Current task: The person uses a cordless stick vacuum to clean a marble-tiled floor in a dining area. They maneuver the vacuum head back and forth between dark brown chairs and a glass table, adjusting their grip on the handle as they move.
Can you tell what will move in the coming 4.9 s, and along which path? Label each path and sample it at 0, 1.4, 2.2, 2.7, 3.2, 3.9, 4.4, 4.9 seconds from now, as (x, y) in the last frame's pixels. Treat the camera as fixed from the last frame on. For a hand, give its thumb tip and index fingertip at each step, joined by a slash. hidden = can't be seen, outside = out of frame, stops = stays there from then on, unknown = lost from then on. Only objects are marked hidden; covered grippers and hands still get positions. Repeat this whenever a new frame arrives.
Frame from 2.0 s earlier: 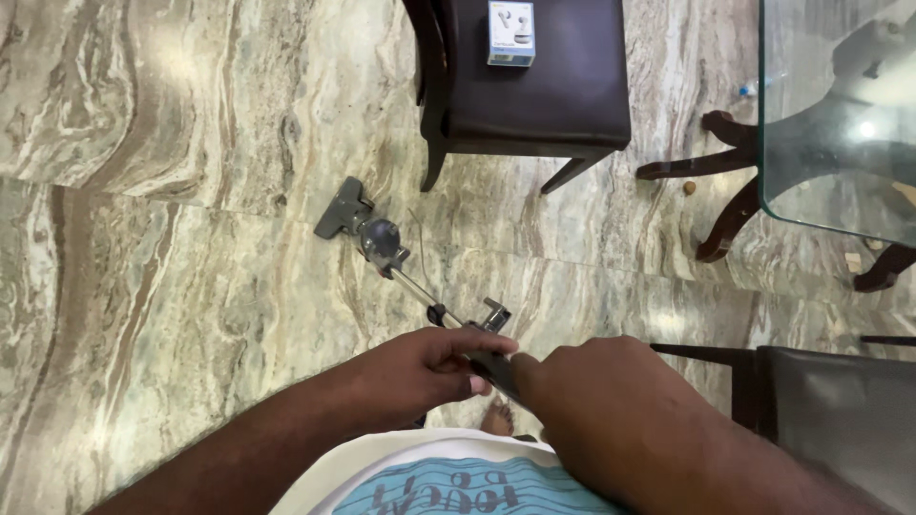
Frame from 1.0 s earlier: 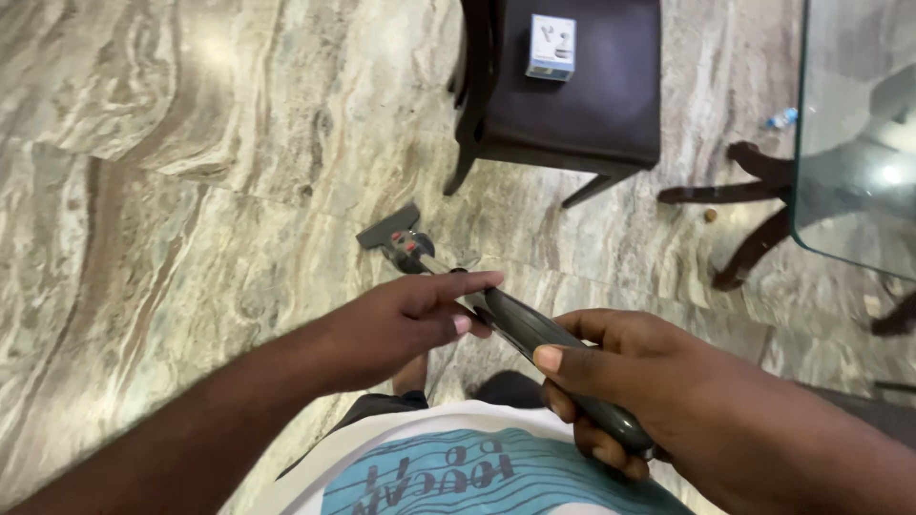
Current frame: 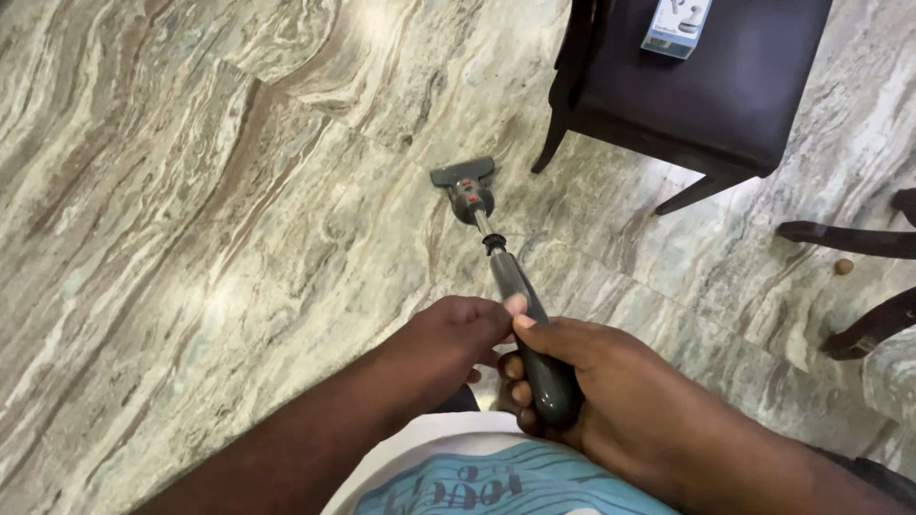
gray stick vacuum: (494, 243) (445, 225) (384, 180) (422, 148) (429, 139) (386, 138) (482, 147) (479, 182)
left hand: (515, 303)/(528, 344) (467, 302)/(456, 317) (373, 271)/(385, 275) (412, 233)/(426, 238) (405, 235)/(405, 227) (291, 256)/(309, 226) (401, 270)/(416, 229) (359, 286)/(397, 258)
right hand: (530, 321)/(512, 353) (499, 369)/(484, 387) (403, 276)/(403, 264) (417, 231)/(422, 230) (420, 225)/(429, 220) (410, 187)/(407, 201) (463, 187)/(450, 200) (509, 235)/(493, 243)

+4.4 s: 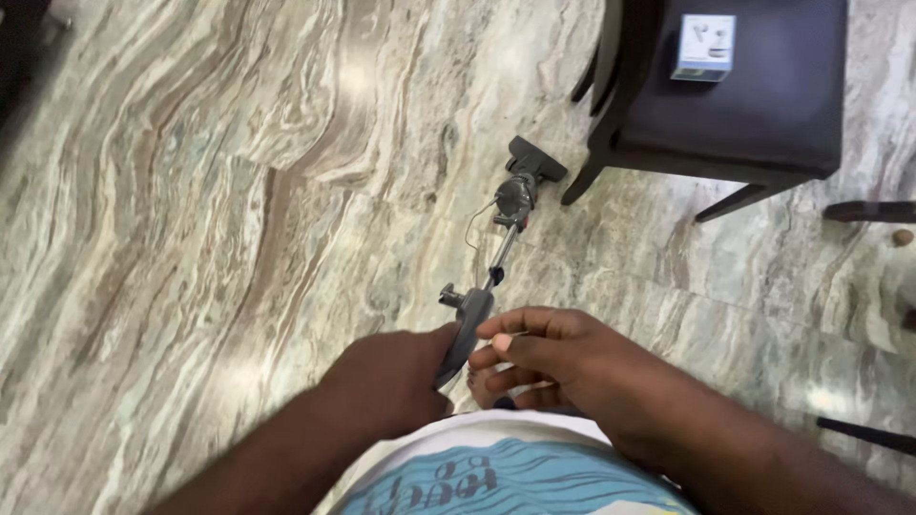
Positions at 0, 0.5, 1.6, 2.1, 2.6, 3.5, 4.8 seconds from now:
gray stick vacuum: (499, 262) (504, 308) (370, 320) (325, 296) (327, 292) (347, 309) (499, 333)
left hand: (440, 415)/(447, 356) (402, 458)/(433, 404) (165, 390)/(243, 386) (73, 333)/(137, 333) (70, 335)/(181, 313) (97, 362)/(228, 335) (337, 387)/(423, 330)
right hand: (491, 342)/(478, 344) (548, 383)/(531, 378) (428, 394)/(424, 387) (394, 397)/(400, 388) (412, 408)/(414, 393) (373, 395)/(377, 389) (444, 428)/(438, 415)

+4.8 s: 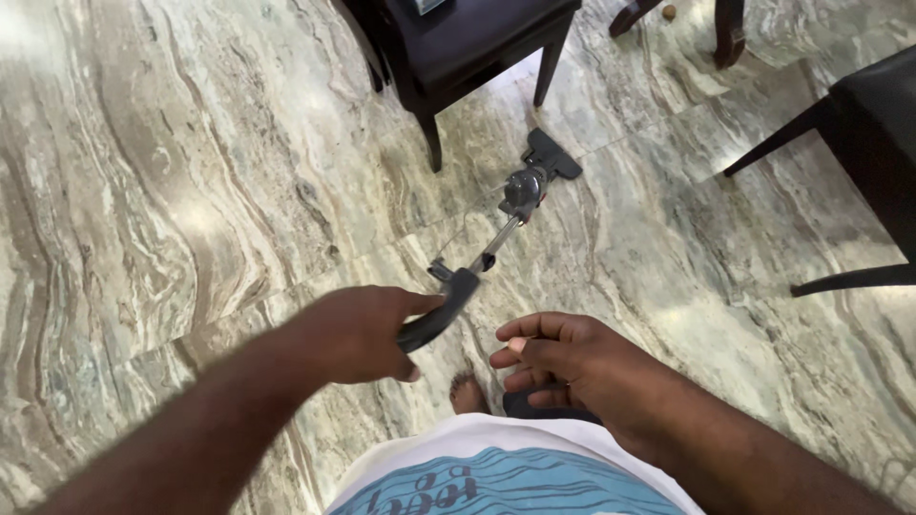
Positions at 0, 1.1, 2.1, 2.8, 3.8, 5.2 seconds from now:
gray stick vacuum: (492, 248) (467, 263) (438, 254) (454, 248) (453, 292) (540, 363)
left hand: (415, 384)/(440, 298) (319, 377)/(395, 321) (283, 317)/(342, 308) (322, 279)/(369, 281) (272, 332)/(310, 332) (397, 405)/(434, 399)
right hand: (514, 337)/(504, 342) (535, 333)/(524, 326) (493, 372)/(486, 367) (483, 417)/(476, 405) (481, 416)/(472, 402) (513, 399)/(503, 390)

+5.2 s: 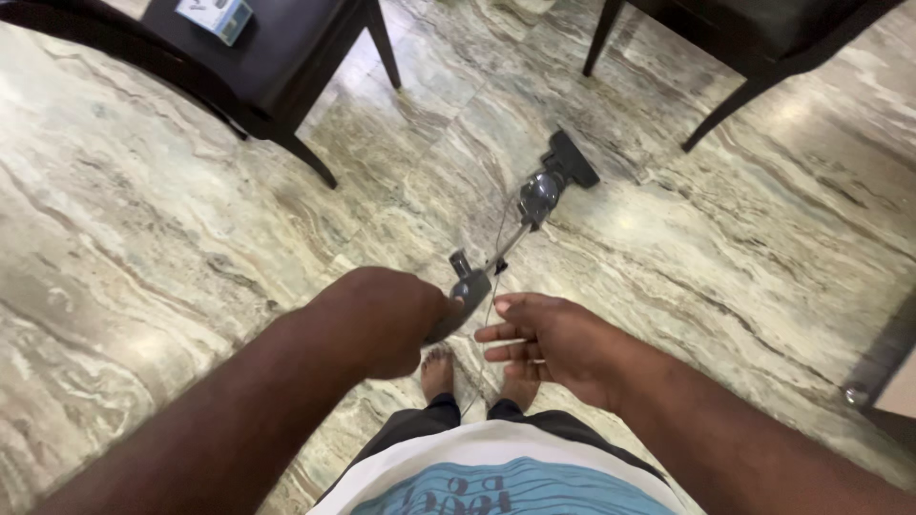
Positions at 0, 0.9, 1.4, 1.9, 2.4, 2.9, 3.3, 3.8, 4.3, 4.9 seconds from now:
gray stick vacuum: (501, 253) (477, 320) (561, 298) (595, 320) (537, 304) (610, 267) (677, 249) (672, 198) (632, 178) (736, 186)
left hand: (397, 351)/(429, 334) (308, 434)/(399, 384) (418, 397)/(478, 362) (453, 441)/(506, 393) (351, 416)/(439, 335) (467, 331)/(501, 319) (571, 323)/(585, 307) (583, 266)/(580, 240) (562, 249)/(562, 226) (627, 225)/(637, 211)
right hand: (497, 299)/(489, 305) (476, 384)/(450, 347) (515, 349)/(505, 318) (528, 374)/(516, 327) (507, 360)/(480, 311) (555, 318)/(541, 292) (617, 293)/(606, 277) (612, 243)/(584, 225) (571, 218)/(550, 212) (666, 208)/(641, 201)

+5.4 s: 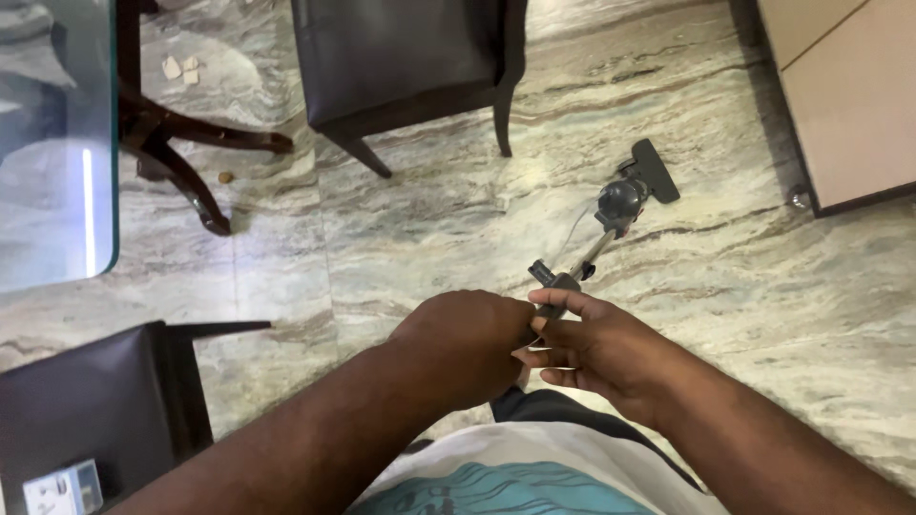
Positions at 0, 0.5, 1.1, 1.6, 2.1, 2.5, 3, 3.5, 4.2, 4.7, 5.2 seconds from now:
gray stick vacuum: (590, 257) (650, 217) (591, 214) (577, 167) (612, 127) (643, 133) (574, 124) (565, 84) (674, 114) (671, 60) (567, 6)
dark brown dining chair: (408, 57) (408, 57) (408, 57) (408, 57) (408, 57) (408, 57) (408, 57) (408, 57) (408, 57) (408, 57) outside
left hand: (508, 377)/(516, 355) (562, 327)/(571, 294) (489, 276)/(495, 263) (463, 227)/(478, 234) (536, 204)/(539, 208) (563, 212)/(575, 213) (489, 145)/(480, 171) (466, 72)/(453, 91) (566, 161)/(582, 164) outside outside
right hand: (538, 313)/(530, 307) (586, 280)/(575, 265) (515, 282)/(498, 234) (508, 207)/(481, 196) (549, 182)/(533, 177) (603, 190)/(606, 186) (536, 183)/(513, 191) (541, 137)/(495, 166) (630, 181)/(613, 186) (632, 117)/(626, 123) (500, 76)/(500, 94)

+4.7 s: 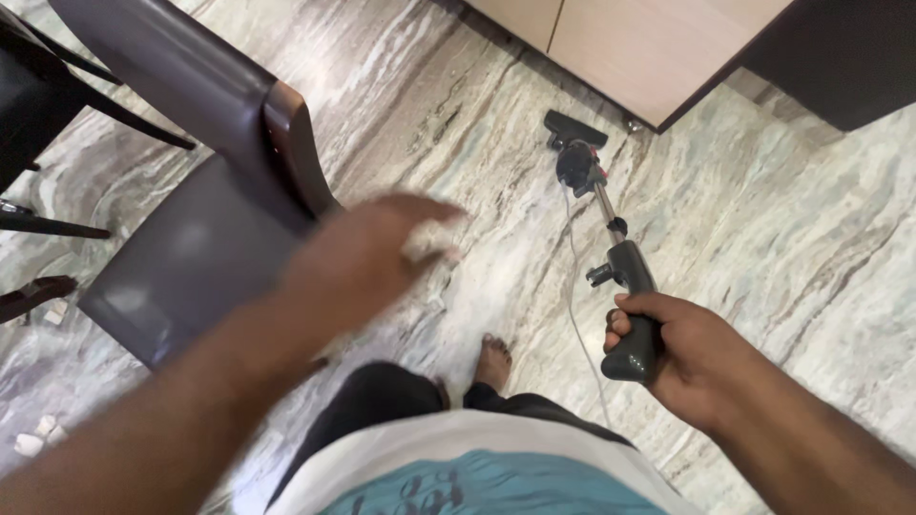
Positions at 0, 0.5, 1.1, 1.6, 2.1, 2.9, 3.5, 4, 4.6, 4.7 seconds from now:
gray stick vacuum: (614, 225) (499, 270) (514, 294) (532, 301) (497, 318) (475, 315) (502, 311) (375, 262) (348, 263) (342, 257)
dark brown dining chair: (200, 229) (129, 256) (144, 322) (115, 310) (151, 349) stops
left hand: (455, 259)/(472, 213) (193, 145)/(165, 118) (179, 303)/(153, 291) (127, 400)/(111, 393) (377, 396)/(390, 363) (525, 384)/(489, 322) (509, 388)/(516, 322) (413, 320)/(435, 275) (396, 319)/(415, 280) (389, 313)/(409, 277)
right hand: (626, 300)/(622, 303) (505, 395)/(512, 398) (524, 418)/(535, 415) (555, 439)/(576, 441) (600, 468)/(582, 438) (551, 428)/(551, 402) (631, 454)/(605, 393) (472, 384)/(475, 340) (450, 380)/(458, 313) (436, 377)/(442, 309)

